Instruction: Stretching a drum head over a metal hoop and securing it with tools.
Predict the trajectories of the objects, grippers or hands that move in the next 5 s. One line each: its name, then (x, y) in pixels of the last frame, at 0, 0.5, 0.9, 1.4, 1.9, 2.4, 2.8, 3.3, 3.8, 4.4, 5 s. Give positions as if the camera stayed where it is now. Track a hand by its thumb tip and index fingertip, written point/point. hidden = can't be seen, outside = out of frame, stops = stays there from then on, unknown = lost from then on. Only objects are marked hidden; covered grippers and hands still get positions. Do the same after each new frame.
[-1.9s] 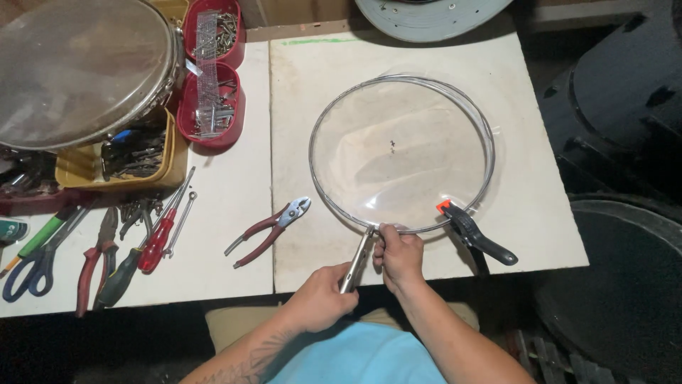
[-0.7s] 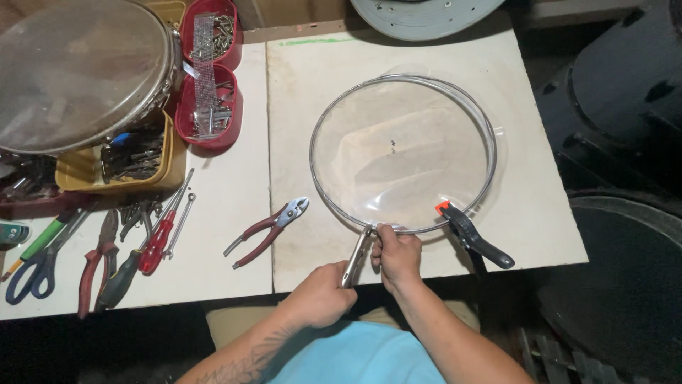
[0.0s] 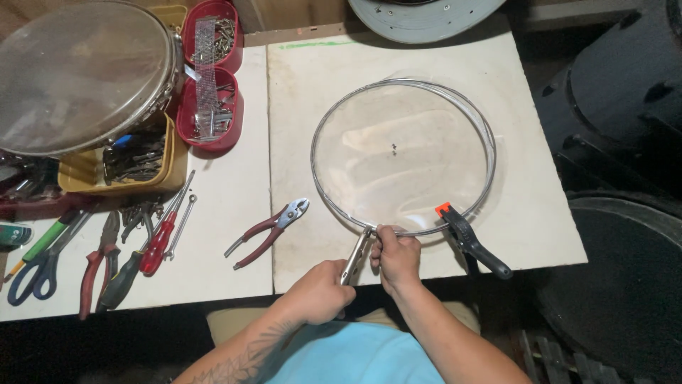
left hand: (344, 294)/(346, 292) (347, 280)/(354, 279) (350, 282)/(355, 278) (343, 307)/(349, 301) (349, 308)/(351, 302) (348, 312)/(341, 308) (354, 310)/(351, 307) (358, 304)/(357, 304) (356, 305)/(352, 306) (354, 303)/(349, 305) (351, 301)/(347, 305)
right hand: (380, 226)/(379, 235) (375, 240)/(374, 246) (375, 247)/(374, 245) (376, 235)/(377, 251) stops

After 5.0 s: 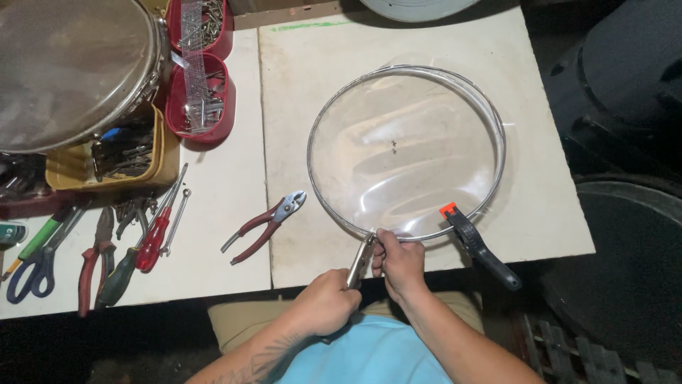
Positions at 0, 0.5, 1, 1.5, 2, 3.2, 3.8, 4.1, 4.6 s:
metal hoop with clear drum head: (406, 153) (410, 157) (412, 150) (406, 148) (374, 151) (351, 144) (351, 142) stops
silver locking pliers: (358, 265) (358, 265) (363, 246) (368, 255) (345, 260) (333, 249) (333, 245) (332, 242) (331, 239)
red-handled slip-joint pliers: (269, 221) (269, 221) (269, 221) (269, 221) (263, 215) (281, 231) (288, 232) (289, 231) (296, 232)
left hand: (350, 298)/(346, 302) (352, 294)/(345, 300) (361, 263)/(340, 281) (311, 237)/(293, 217) (264, 236)/(261, 247) (274, 262)/(286, 263) (291, 259)/(311, 248) (285, 264)/(298, 264) (294, 266)/(315, 251)
right hand: (379, 231)/(378, 249) (385, 254)/(377, 262) (330, 323)/(306, 316) (329, 320)/(333, 326) (310, 338)/(316, 343) (286, 320)/(305, 340) (287, 324)/(313, 335) (286, 318)/(308, 334) (285, 315)/(299, 327)

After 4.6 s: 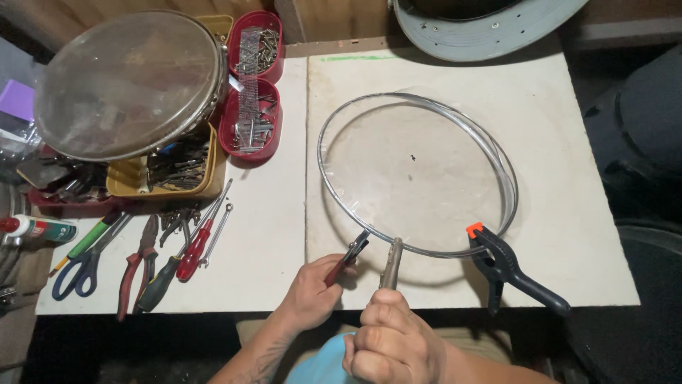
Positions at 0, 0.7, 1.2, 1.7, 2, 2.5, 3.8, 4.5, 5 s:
metal hoop with clear drum head: (418, 174) (417, 174) (418, 173) (417, 174) (418, 173) (422, 174) (428, 182) stops
silver locking pliers: (391, 269) (390, 266) (391, 265) (391, 268) (390, 267) (389, 276) (393, 284) stops
red-handled slip-joint pliers: (347, 257) (349, 258) (353, 260) (359, 263) (361, 263) (338, 266) (335, 263) (341, 259) (344, 265)
left hand: (334, 289)/(355, 275) (332, 292)/(355, 274) (337, 288)/(348, 290) (345, 292)/(365, 279) (343, 291)/(355, 291) (321, 302)/(336, 299) (309, 296)/(322, 297) (314, 290)/(325, 293) (318, 292)/(309, 288)
right hand: (343, 341)/(359, 355) (345, 335)/(362, 350) (344, 333)/(361, 347) (344, 337)/(362, 354) (345, 335)/(362, 350) (350, 340)/(357, 354) (357, 350)/(365, 363) (355, 346)/(364, 360) (357, 352)/(366, 361)

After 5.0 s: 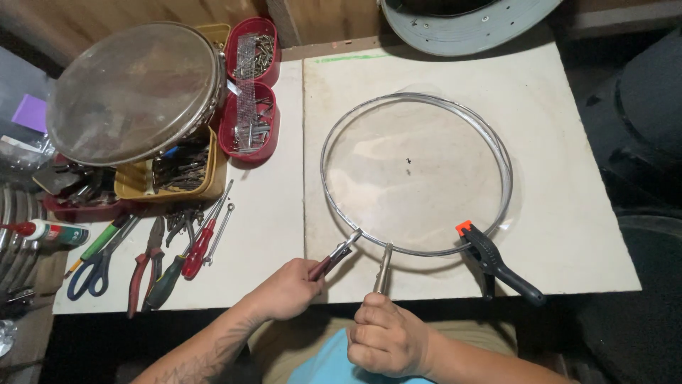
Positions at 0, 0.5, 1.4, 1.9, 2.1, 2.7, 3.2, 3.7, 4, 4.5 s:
silver locking pliers: (383, 273) (383, 272) (381, 271) (383, 270) (384, 270) (388, 268) (402, 288) (403, 288) (405, 284) (388, 262)
red-handled slip-joint pliers: (336, 256) (343, 260) (346, 260) (352, 264) (353, 264) (356, 263) (344, 257) (343, 255) (345, 253) (312, 237)
left hand: (316, 285)/(306, 282) (330, 288)/(316, 291) (327, 290)/(316, 286) (331, 295)/(329, 297) (333, 296)/(333, 298) (335, 292)/(325, 293) (330, 284)/(348, 272) (333, 276)/(349, 259) (331, 274)/(342, 271) (300, 263)/(299, 241)
right hand: (349, 339)/(358, 347) (348, 336)/(354, 346) (343, 327)/(353, 340) (348, 328)/(354, 339) (349, 331)/(354, 339) (349, 323)/(357, 337) (363, 357)/(403, 374) (366, 357)/(404, 375) (366, 355)/(403, 371) (354, 329)/(357, 327)

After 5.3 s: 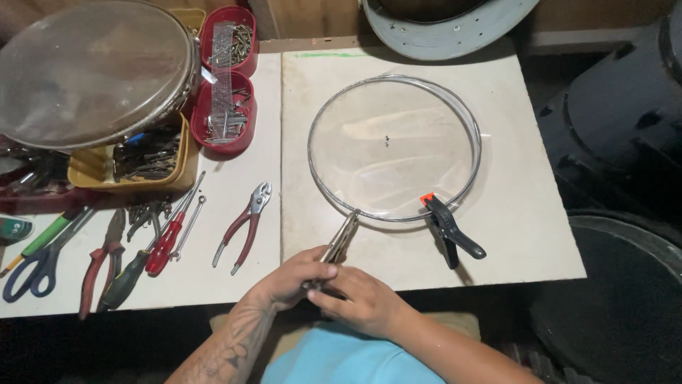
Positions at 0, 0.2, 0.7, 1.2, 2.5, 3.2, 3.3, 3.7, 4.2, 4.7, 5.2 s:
metal hoop with clear drum head: (394, 148) (394, 148) (394, 148) (383, 152) (359, 161) (385, 169) (385, 170) (386, 168) (390, 168) (413, 145) (413, 145)
silver locking pliers: (337, 246) (320, 254) (307, 222) (297, 228) (297, 228) (297, 228) (297, 228) (297, 228) (297, 228) (297, 228) (306, 227)
black spring clamp with orange tips: (448, 227) (448, 227) (449, 224) (428, 238) (355, 253) (362, 264) (373, 269) (383, 265) (391, 262) (477, 222) (477, 222)
left hand: (337, 272)/(337, 265) (316, 287)/(323, 273) (295, 245)/(296, 228) (353, 248)/(351, 244) (373, 286)/(357, 282) (381, 297)/(390, 276) (391, 304)/(383, 295) (396, 297)/(407, 276) (418, 292)/(410, 285) (316, 257)/(304, 236) (294, 245)/(291, 219)
right hand: (320, 308)/(311, 296) (359, 296)/(368, 283) (484, 239)/(485, 244) (453, 255)/(441, 240) (393, 217)/(392, 230) (397, 235)/(394, 243) (395, 236)/(391, 248) (395, 235)/(392, 258) (419, 233)/(419, 243) (500, 190)/(510, 182) (406, 243)/(405, 237)

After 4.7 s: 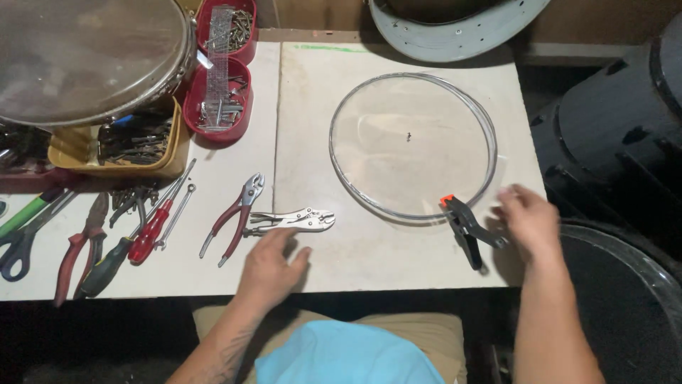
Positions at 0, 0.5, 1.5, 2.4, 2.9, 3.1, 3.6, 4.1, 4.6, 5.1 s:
metal hoop with clear drum head: (412, 146) (412, 146) (415, 152) (419, 154) (418, 153) (416, 156) (414, 156) (413, 159) (408, 160) (405, 160)
silver locking pliers: (292, 222) (299, 222) (295, 227) (302, 227) (280, 223) (239, 206) (261, 229) (346, 264) (365, 270) (367, 269)
left hand: (308, 253)/(297, 231) (286, 240)/(284, 213) (242, 245)/(217, 218) (290, 258)/(282, 240) (274, 239)/(275, 238) (259, 243)/(245, 226) (237, 243)/(283, 206) (342, 315)/(360, 264) (355, 320)/(377, 252) (357, 317)/(370, 254)
right hand: (494, 196)/(504, 189) (398, 243)/(397, 237) (394, 222)/(407, 219) (394, 219)/(407, 223) (395, 218)/(407, 224) (395, 218)/(405, 224) (395, 222)/(404, 225) (396, 216)/(408, 228) (389, 217)/(402, 230) (387, 216)/(399, 229)

